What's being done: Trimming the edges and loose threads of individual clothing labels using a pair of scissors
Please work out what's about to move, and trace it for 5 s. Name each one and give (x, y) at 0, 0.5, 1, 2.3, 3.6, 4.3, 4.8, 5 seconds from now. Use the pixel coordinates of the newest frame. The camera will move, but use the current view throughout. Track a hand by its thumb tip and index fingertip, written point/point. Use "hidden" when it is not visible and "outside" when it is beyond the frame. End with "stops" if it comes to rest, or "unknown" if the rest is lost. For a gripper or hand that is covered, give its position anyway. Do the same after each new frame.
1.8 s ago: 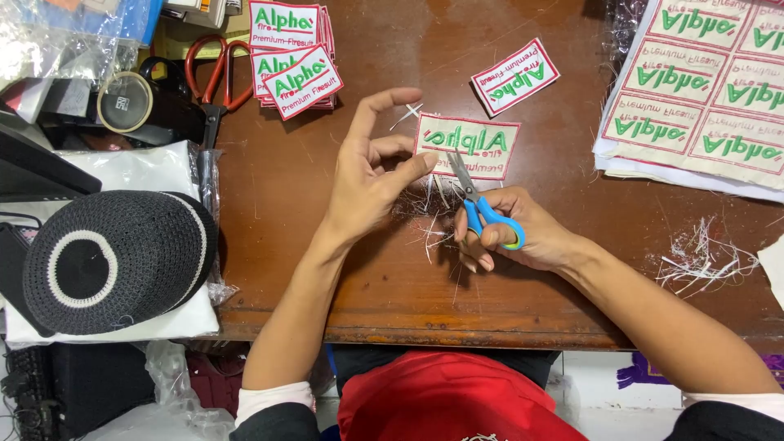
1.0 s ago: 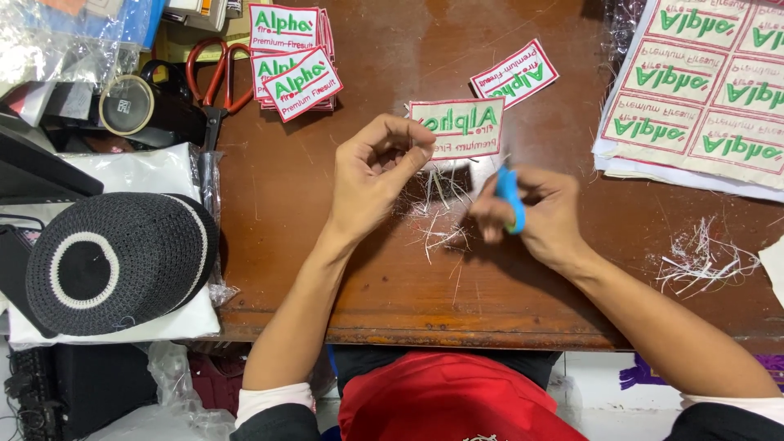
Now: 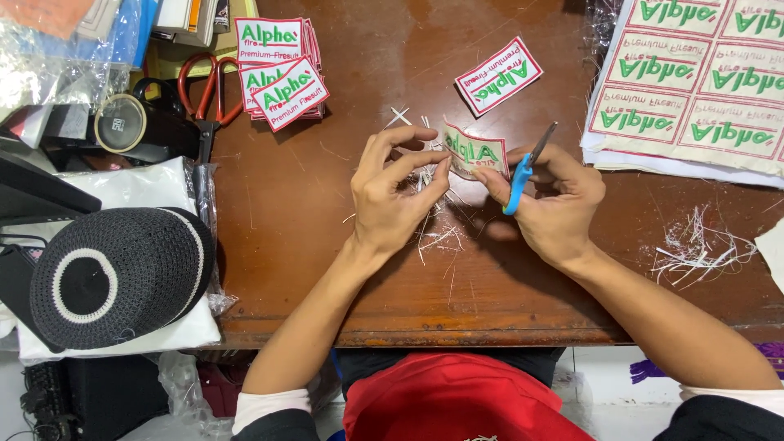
blue-handled scissors: (526, 165) (538, 146) (497, 185) (468, 197) (513, 146) (468, 200) (473, 194) (473, 192)
embroidered Alpha clothing label: (475, 154) (477, 145) (445, 105) (442, 95) (465, 163) (448, 129) (454, 127) (458, 129)
left hand: (445, 162)/(447, 156) (448, 174)/(448, 167) (423, 146)/(429, 140) (419, 142)/(423, 135) (444, 174)/(442, 134) (431, 163)/(424, 115) (421, 146)/(421, 118) (426, 146)/(424, 117)
right hand: (484, 175)/(509, 160) (495, 152)/(519, 141) (462, 231)/(473, 211) (452, 239)/(460, 233) (471, 165)/(485, 173) (462, 231)/(457, 239) (480, 220)/(472, 236) (478, 222)/(466, 232)

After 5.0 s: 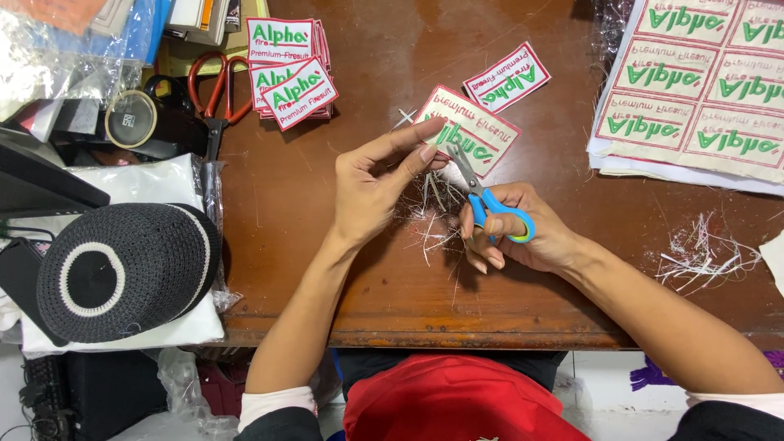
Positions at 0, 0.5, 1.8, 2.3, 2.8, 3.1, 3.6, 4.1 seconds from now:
blue-handled scissors: (480, 195) (476, 196) (469, 212) (533, 146) (511, 162) (531, 162) (520, 160) (515, 176)
embroidered Alpha clothing label: (467, 132) (461, 122) (467, 124) (471, 139) (465, 185) (488, 164) (467, 184) (463, 179)
left hand: (435, 148)/(433, 120) (434, 146)/(431, 122) (438, 147)/(439, 129) (440, 155)/(442, 138) (438, 179)/(456, 178) (455, 183)/(445, 136) (448, 168)/(461, 155) (462, 173)/(464, 167)
right hand: (484, 225)/(472, 235) (477, 228)/(462, 230) (453, 251)/(456, 239) (493, 157)/(502, 149) (472, 191)/(487, 172) (474, 173)/(495, 170) (476, 181)/(493, 163) (478, 179)/(493, 168)

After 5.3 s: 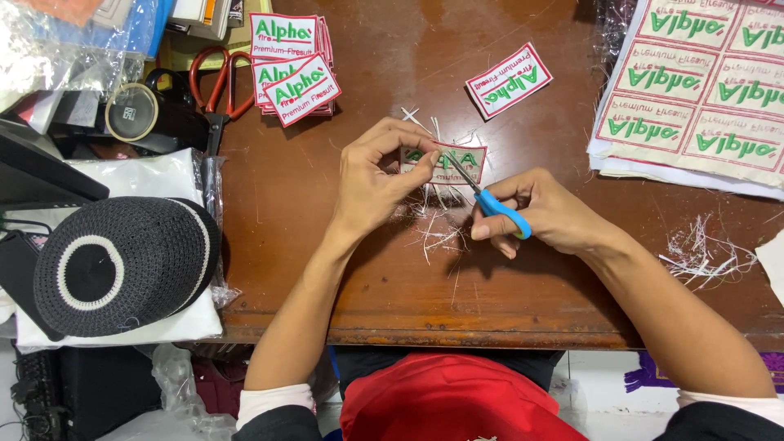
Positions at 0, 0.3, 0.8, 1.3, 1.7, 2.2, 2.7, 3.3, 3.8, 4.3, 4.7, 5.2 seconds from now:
blue-handled scissors: (483, 197) (485, 192) (519, 159) (540, 131) (513, 159) (501, 168) (497, 172) (494, 174) (493, 174) (504, 166) (493, 187) (478, 189)
embroidered Alpha clothing label: (443, 164) (443, 165) (442, 159) (480, 147) (457, 177) (458, 199) (459, 203) (460, 207) (459, 214) (461, 203) (416, 190) (399, 189)
left hand: (436, 157)/(437, 153) (436, 159)/(437, 155) (433, 154)/(433, 149) (409, 168)/(407, 168) (453, 181)/(454, 135) (465, 185)/(469, 178) (456, 175)/(458, 173) (460, 190)/(460, 187) (461, 190)/(457, 188) (462, 193)/(469, 177) (435, 176)/(440, 162) (420, 180)/(425, 150)
right hand: (468, 237)/(482, 237) (469, 228)/(483, 235) (486, 188)/(499, 159) (499, 151)/(510, 148) (483, 180)/(490, 179) (476, 191)/(481, 186) (479, 196)/(482, 194) (479, 202)/(481, 197) (478, 202)/(482, 199) (481, 191)/(488, 191) (469, 218)/(484, 198) (502, 197)/(489, 179)

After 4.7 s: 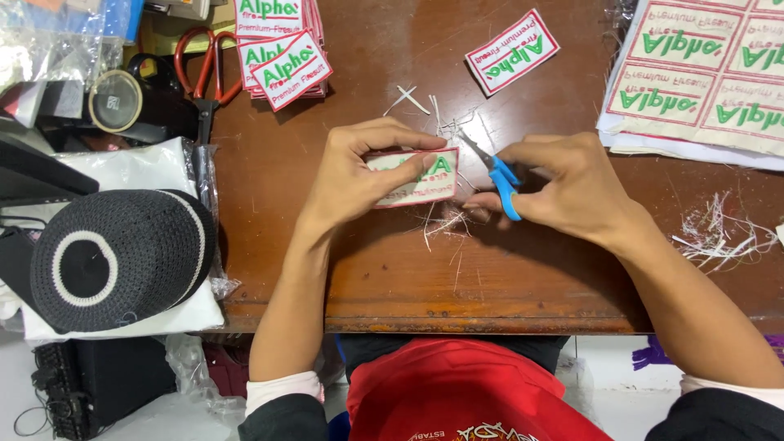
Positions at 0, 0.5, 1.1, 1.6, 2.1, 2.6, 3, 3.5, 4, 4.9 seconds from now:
blue-handled scissors: (496, 170) (481, 171) (480, 172) (481, 172) (483, 169) (495, 166) (499, 159) (470, 197) (475, 187) (542, 126)
embroidered Alpha clothing label: (413, 176) (395, 176) (395, 177) (397, 177) (398, 176) (397, 171) (406, 168) (440, 168) (455, 160) (440, 173)
left hand: (433, 161)/(438, 145) (418, 165)/(422, 133) (415, 168)/(422, 135) (416, 167)/(424, 131) (414, 167)/(421, 130) (416, 161)/(418, 132) (418, 159)/(417, 124) (429, 165)/(428, 131) (434, 153)/(432, 121) (449, 148)/(447, 122)
right hand: (471, 204)/(486, 183) (506, 180)/(493, 162) (506, 181)/(496, 164) (506, 174)/(497, 160) (508, 161)/(501, 158) (475, 212)/(487, 202) (475, 200)/(484, 191) (459, 239)/(466, 237) (467, 226)/(463, 226) (496, 143)/(518, 128)

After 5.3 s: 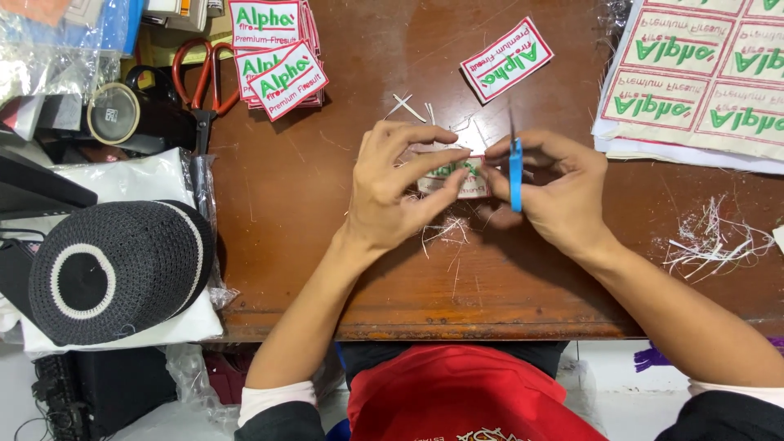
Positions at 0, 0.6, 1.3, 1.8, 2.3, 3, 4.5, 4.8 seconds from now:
blue-handled scissors: (516, 152) (513, 168) (512, 167) (498, 196) (477, 191) (479, 193) (528, 132) (535, 124)
embroidered Alpha clothing label: (452, 176) (467, 180) (468, 182) (450, 150) (447, 149) (438, 155) (459, 164) (466, 152)
left hand: (465, 170)/(465, 156) (472, 172)/(477, 160) (464, 170)/(461, 165) (433, 151)/(431, 143) (435, 153)/(427, 141) (427, 151)/(424, 155) (437, 162)/(434, 156) (407, 201)/(409, 169)
right hand: (479, 175)/(493, 151) (481, 176)/(497, 154) (485, 170)/(499, 154) (475, 244)/(487, 229) (459, 234)/(467, 233) (467, 236)/(481, 234) (487, 155)/(494, 153) (495, 147)/(502, 143)

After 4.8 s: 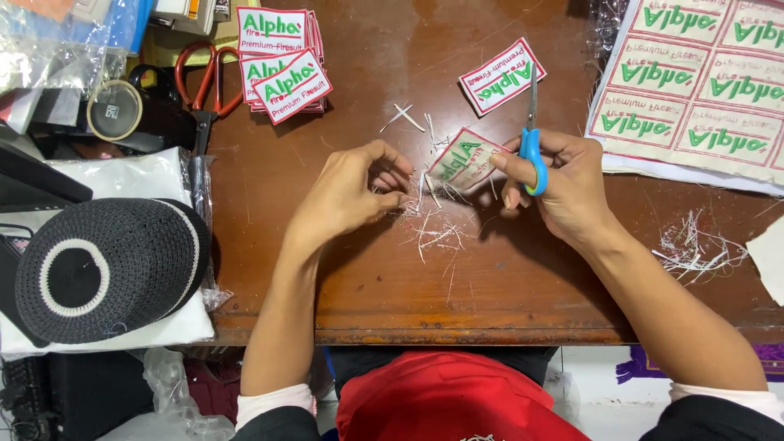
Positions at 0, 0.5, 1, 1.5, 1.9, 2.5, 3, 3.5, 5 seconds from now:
blue-handled scissors: (530, 136) (497, 175) (472, 197) (473, 195) (474, 188) (531, 147) (520, 158) (522, 160) (480, 199)
embroidered Alpha clothing label: (466, 160) (439, 170) (444, 163) (442, 160) (448, 165) (445, 186) (458, 168) (460, 171) (433, 151)
left hand: (407, 206)/(409, 175) (436, 167)/(434, 142) (437, 165)/(434, 135) (434, 161)/(438, 137) (436, 165)/(434, 134) (446, 163)/(448, 127) (465, 175)/(467, 163) (456, 172)/(458, 163) (429, 151)/(428, 145)
right hand: (493, 156)/(499, 153) (466, 214)/(475, 205) (457, 235)/(465, 237) (458, 234)/(465, 234) (456, 228)/(460, 223) (485, 158)/(502, 141) (485, 176)/(499, 160) (484, 169)/(499, 152) (464, 244)/(482, 243)

